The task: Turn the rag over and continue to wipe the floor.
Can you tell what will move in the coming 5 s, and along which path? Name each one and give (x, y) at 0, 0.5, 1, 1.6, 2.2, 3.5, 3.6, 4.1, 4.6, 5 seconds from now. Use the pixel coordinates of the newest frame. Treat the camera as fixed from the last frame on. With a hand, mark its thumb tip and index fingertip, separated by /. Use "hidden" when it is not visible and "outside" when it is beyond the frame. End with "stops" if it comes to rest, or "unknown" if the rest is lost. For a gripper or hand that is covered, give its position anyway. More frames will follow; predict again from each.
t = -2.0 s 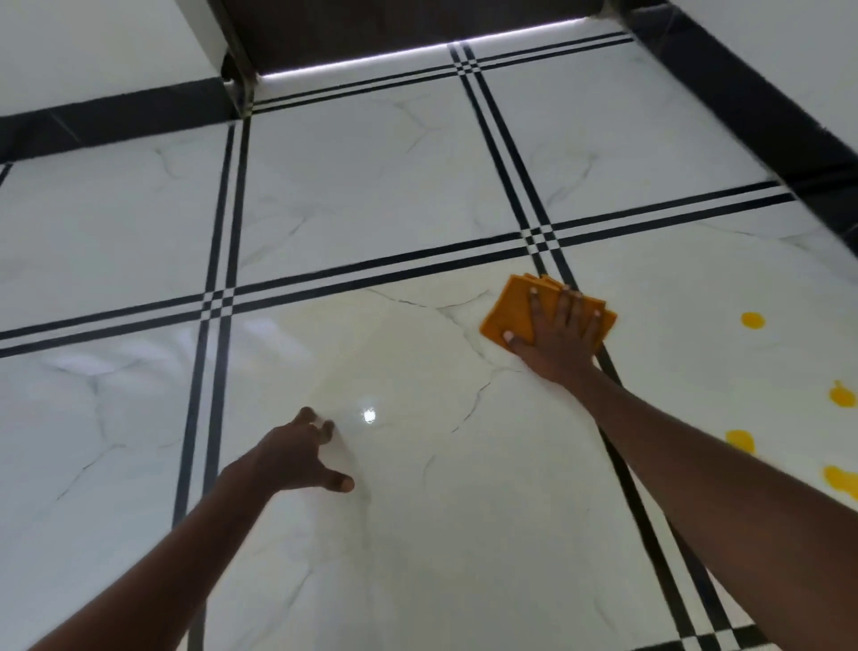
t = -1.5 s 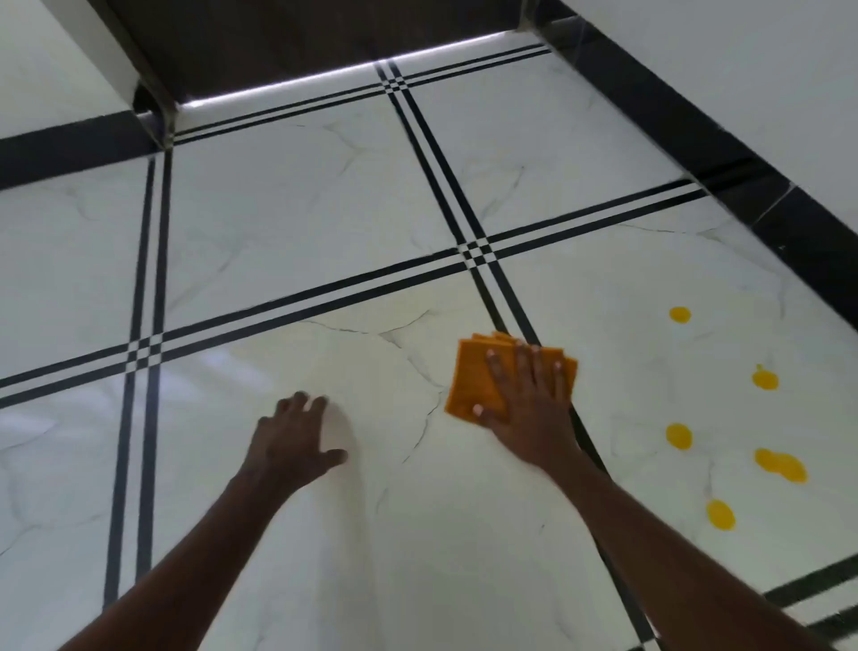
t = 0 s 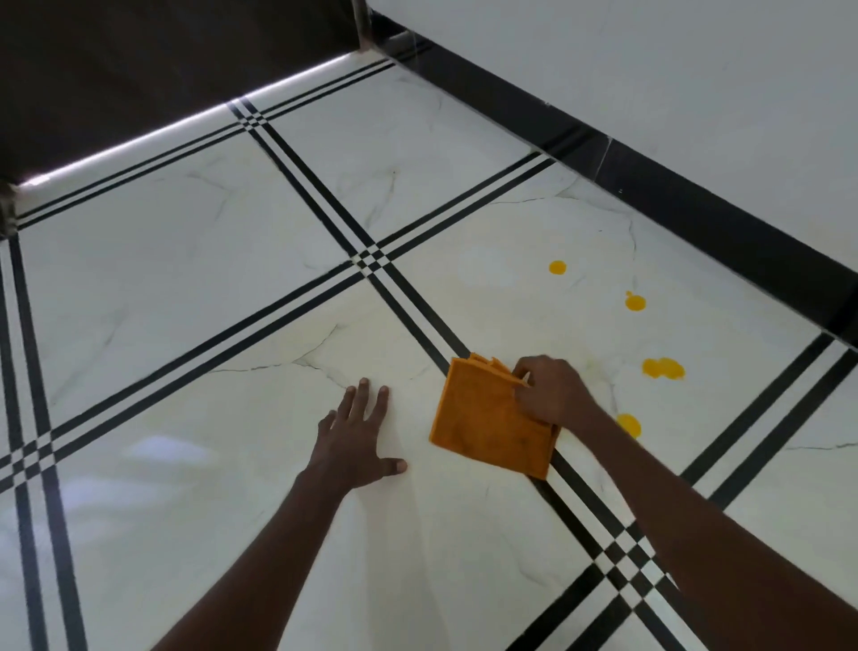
orange cleaning rag: (493, 417) (525, 367) (634, 521) (662, 447) (656, 398) (607, 299) (541, 295) (640, 333) (649, 352) (571, 405)
left hand: (406, 462)/(383, 381) (399, 452)/(380, 382) (446, 442)/(437, 364) (440, 448)/(439, 349) (434, 423)/(429, 327) (432, 418)/(425, 327) (431, 420)/(424, 329) (433, 423)/(426, 328) (436, 422)/(413, 339) (376, 456)/(335, 367)
right hand: (515, 391)/(516, 379) (501, 346)/(508, 356) (588, 527)/(604, 478) (616, 447)/(637, 409) (618, 397)/(632, 365) (561, 294)/(584, 277) (509, 299)/(529, 275) (596, 326)/(620, 306) (600, 347)/(625, 322) (531, 424)/(539, 377)

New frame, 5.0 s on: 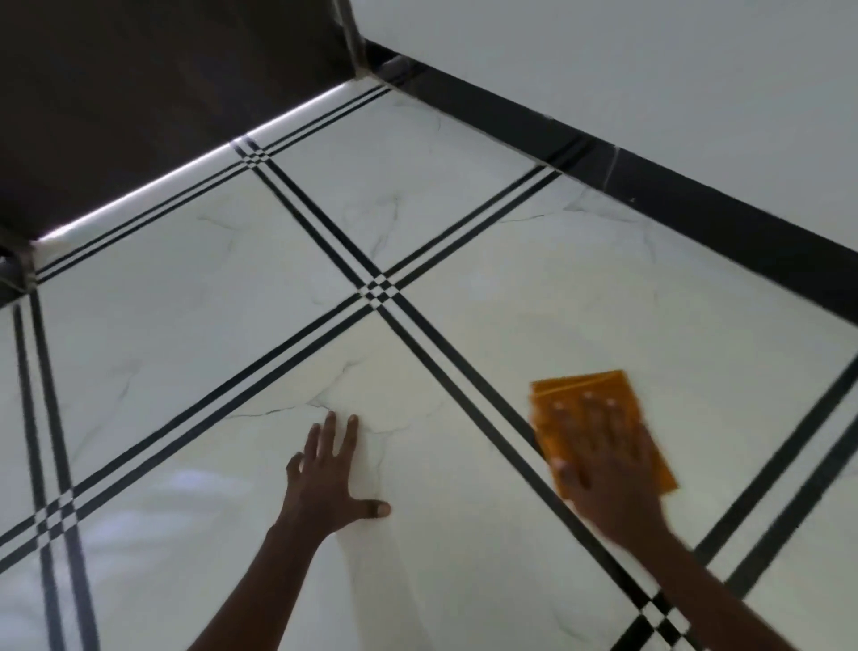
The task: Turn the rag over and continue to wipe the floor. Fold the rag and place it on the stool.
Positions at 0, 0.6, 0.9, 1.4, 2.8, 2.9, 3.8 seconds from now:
orange cleaning rag: (599, 436) (552, 431) (464, 338) (552, 375) (427, 288) (363, 200) hidden
left hand: (396, 502)/(348, 409) (382, 512)/(334, 426) (380, 510)/(315, 431) (380, 511)/(317, 433) (348, 301)/(344, 298) (300, 172)/(311, 207) unknown
right hand: (558, 459)/(563, 407) (519, 447)/(519, 403) (427, 351)/(441, 319) (499, 390)/(522, 353) (419, 242)/(403, 230) (349, 137)/(344, 128) unknown

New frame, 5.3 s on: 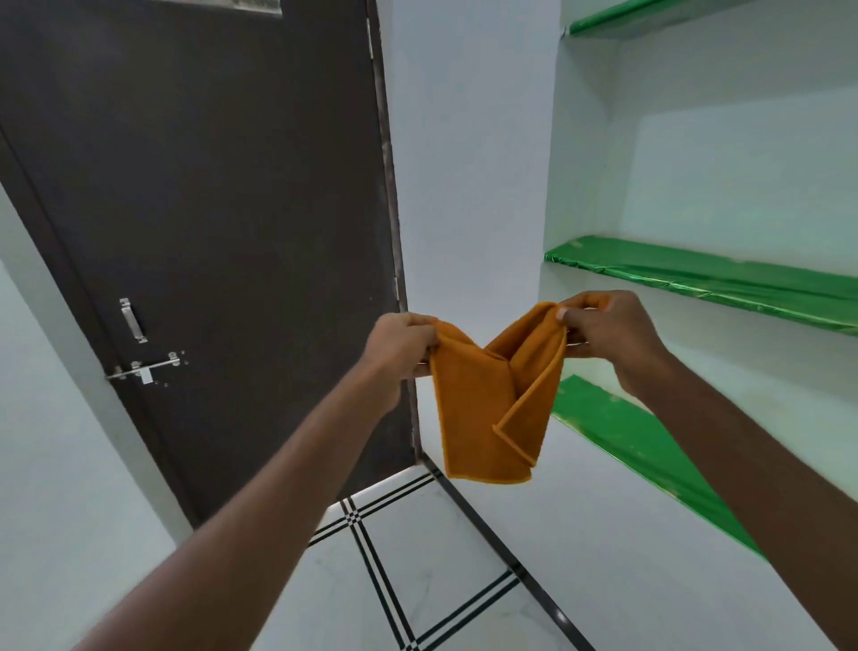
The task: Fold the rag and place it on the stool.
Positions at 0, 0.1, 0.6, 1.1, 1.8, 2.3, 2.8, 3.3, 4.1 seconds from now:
orange cleaning rag: (493, 399) (496, 395) (468, 315) (445, 304) (427, 301) (415, 295) (450, 358) (487, 397) (511, 427)
left hand: (434, 328)/(435, 323) (404, 318)/(408, 310) (346, 260)/(352, 245) (313, 228)/(317, 233) (288, 223)/(292, 228) (267, 201)/(269, 224) (341, 274)/(344, 296) (508, 330)/(483, 334) (475, 340)/(473, 349)
right hand: (559, 316)/(556, 313) (585, 299)/(580, 285) (596, 242)/(602, 231) (583, 218)/(594, 219) (577, 209)/(595, 220) (578, 225)/(594, 226) (562, 294)/(562, 304) (539, 300)/(501, 333) (554, 388)/(522, 399)

